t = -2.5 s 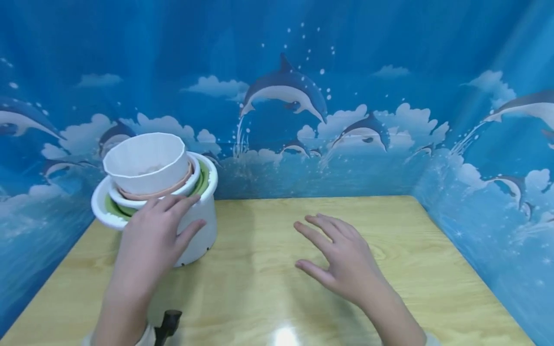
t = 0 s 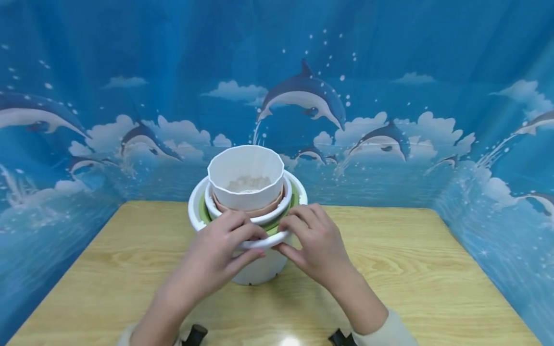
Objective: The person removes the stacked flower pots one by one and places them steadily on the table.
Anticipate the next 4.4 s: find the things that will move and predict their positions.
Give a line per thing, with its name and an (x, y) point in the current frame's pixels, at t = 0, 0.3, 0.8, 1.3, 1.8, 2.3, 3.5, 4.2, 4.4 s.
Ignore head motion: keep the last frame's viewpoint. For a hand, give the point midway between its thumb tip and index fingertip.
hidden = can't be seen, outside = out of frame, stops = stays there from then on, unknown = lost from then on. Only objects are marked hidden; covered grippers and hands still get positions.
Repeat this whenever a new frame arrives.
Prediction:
stack of nested white and green flower pots: (251, 235) (259, 235) (267, 238) (277, 240) (282, 241) stops
small white faceted flower pot: (247, 179) (254, 181) (266, 185) (278, 187) (284, 189) stops
peach faceted flower pot: (248, 210) (257, 212) (267, 218) (278, 221) (283, 223) stops
left hand: (265, 250) (271, 254) (255, 259) (237, 251) (240, 247) stops
right hand: (277, 238) (289, 241) (306, 242) (320, 243) (325, 251) (326, 213) (309, 212) stops

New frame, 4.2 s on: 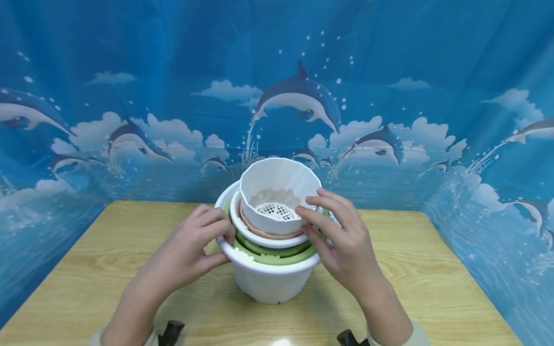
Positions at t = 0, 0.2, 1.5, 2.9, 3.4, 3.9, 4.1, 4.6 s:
small white faceted flower pot: (280, 196) (280, 196) (285, 193) (338, 166) (358, 161) (364, 165) (367, 167) (367, 177)
right hand: (301, 221) (301, 221) (306, 220) (357, 212) (368, 202) (368, 194) stops

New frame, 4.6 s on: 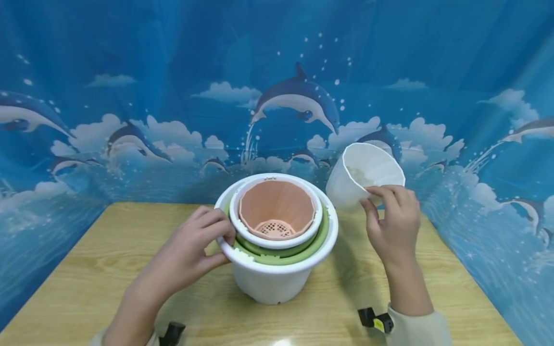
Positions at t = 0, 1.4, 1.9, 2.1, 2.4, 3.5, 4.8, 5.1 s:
small white faceted flower pot: (365, 177) (362, 208) (374, 208) (380, 208) (385, 207) (404, 208) stops
right hand: (365, 194) (357, 215) (368, 214) (374, 213) (381, 212) (404, 213) (375, 196) (353, 190)

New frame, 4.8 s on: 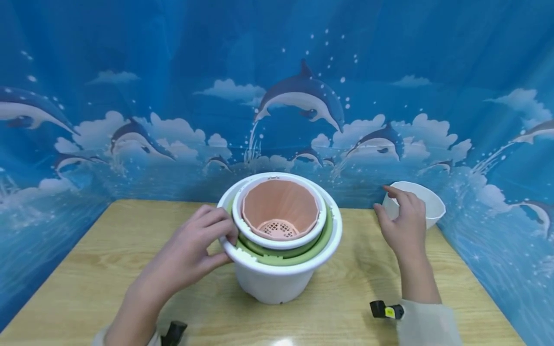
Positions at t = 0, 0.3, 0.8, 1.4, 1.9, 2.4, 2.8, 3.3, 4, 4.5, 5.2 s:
right hand: (380, 196) (358, 190) (312, 220) (289, 237) (288, 241) (288, 242) (288, 243) (288, 242) (287, 240) (287, 242) (290, 234)

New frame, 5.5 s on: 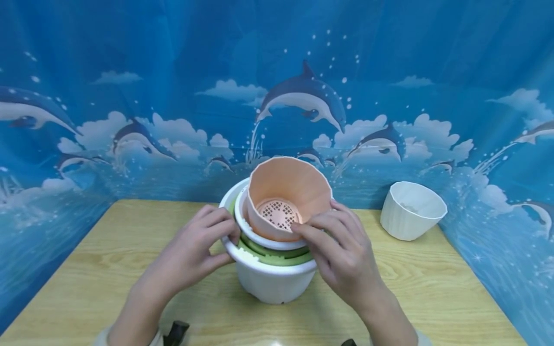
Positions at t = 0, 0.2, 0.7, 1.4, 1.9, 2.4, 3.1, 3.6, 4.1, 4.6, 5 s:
peach faceted flower pot: (289, 199) (290, 199) (298, 194) (337, 172) (375, 160) (384, 161) (371, 174) (363, 184) (360, 194) (358, 201) (356, 207)
right hand: (297, 233) (301, 232) (312, 229) (357, 217) (384, 201) (388, 190) (374, 191) (365, 196) (359, 201) (359, 204) (357, 207)

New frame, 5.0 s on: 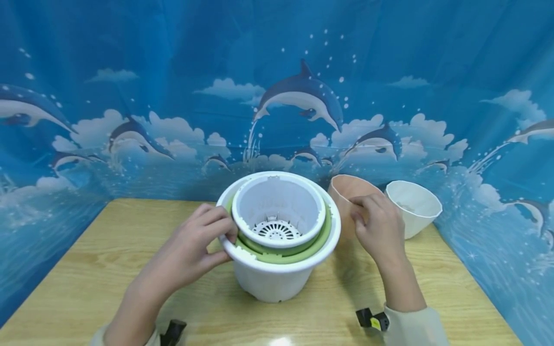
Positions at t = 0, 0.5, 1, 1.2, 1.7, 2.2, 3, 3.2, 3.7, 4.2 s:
right hand: (354, 206) (352, 208) (349, 211) (348, 212) (347, 217) (347, 216) (354, 212) (355, 212) (359, 211) (360, 212)

